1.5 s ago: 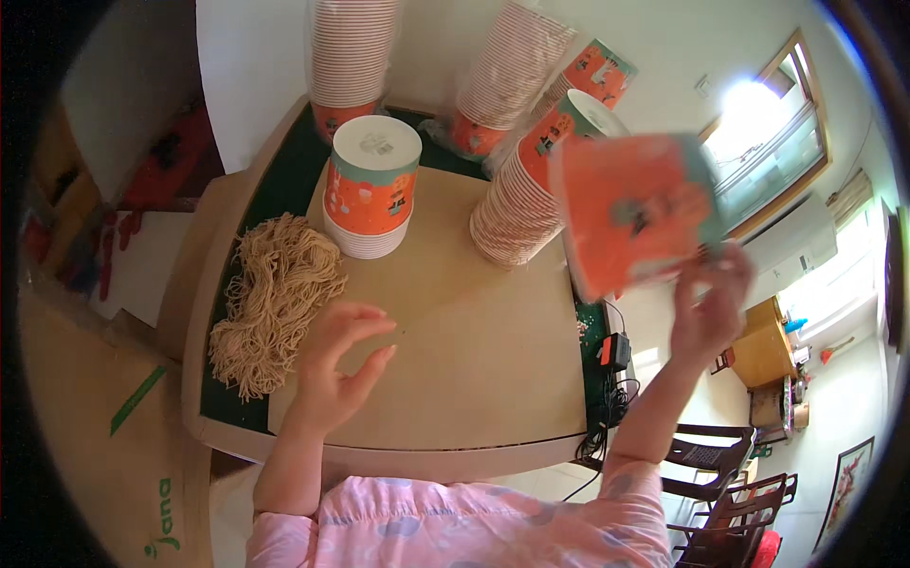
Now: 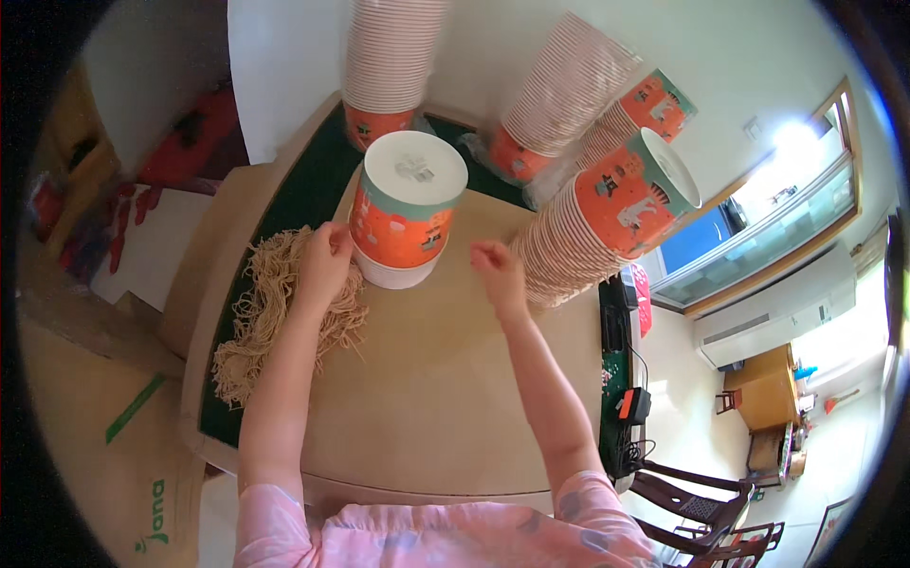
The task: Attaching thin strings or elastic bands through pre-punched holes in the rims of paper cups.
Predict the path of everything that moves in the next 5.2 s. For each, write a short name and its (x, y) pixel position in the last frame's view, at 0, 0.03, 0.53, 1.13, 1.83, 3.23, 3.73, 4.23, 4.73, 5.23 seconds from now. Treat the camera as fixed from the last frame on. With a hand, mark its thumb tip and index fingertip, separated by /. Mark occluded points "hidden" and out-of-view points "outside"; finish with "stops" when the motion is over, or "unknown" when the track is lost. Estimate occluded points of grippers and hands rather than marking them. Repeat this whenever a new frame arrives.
orange printed paper cup: (407, 199) (407, 199) (407, 194) (427, 184) (457, 377) (454, 365) (454, 358) (422, 344) (437, 370) (437, 370)
thin beige string: hidden hidden hidden hidden hidden (509, 514) (483, 489) (487, 415) (478, 435) (470, 466)
left hand: (348, 239)/(347, 234) (345, 233)/(343, 228) (346, 224)/(346, 226) (346, 190)/(346, 187) (358, 363)/(359, 356) (324, 387)/(320, 374) (452, 433)/(466, 415) (424, 409)/(445, 391) (468, 449)/(480, 425) (467, 468)/(461, 469)
right hand: (478, 250)/(475, 244) (469, 251)/(466, 246) (452, 237)/(447, 242) (470, 216)/(466, 211) (523, 409)/(515, 410) (610, 549)/(604, 543) (487, 449)/(481, 450) (490, 412)/(484, 412) (483, 436)/(478, 439) (466, 471)/(470, 465)

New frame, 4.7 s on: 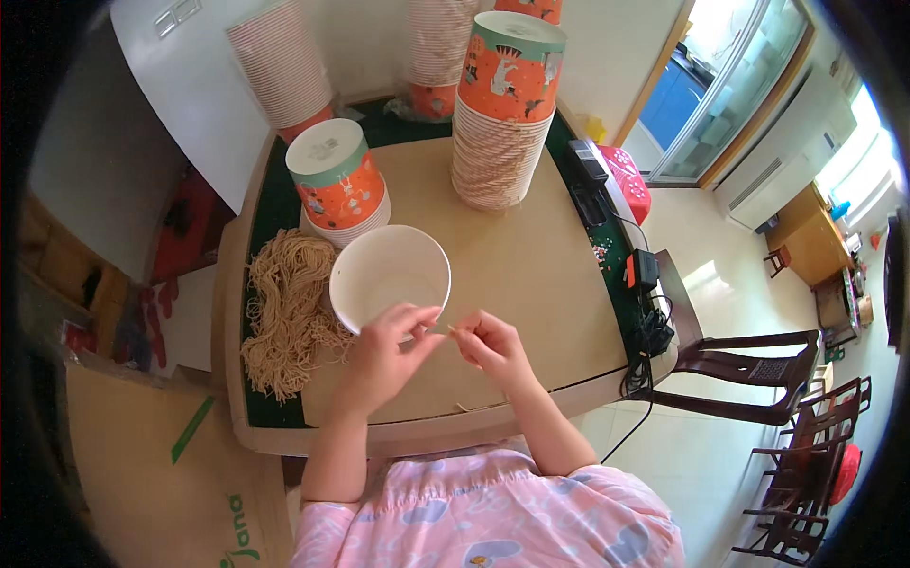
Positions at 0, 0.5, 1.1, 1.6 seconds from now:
thin beige string: (454, 332) (452, 364) (454, 358) (453, 343)
left hand: (435, 343)/(438, 316) (446, 365)/(440, 367) (453, 351)/(444, 358) (445, 344)/(443, 343)
right hand: (457, 332)/(456, 337) (453, 371)/(454, 364) (457, 363)/(457, 358) (457, 347)/(457, 345)

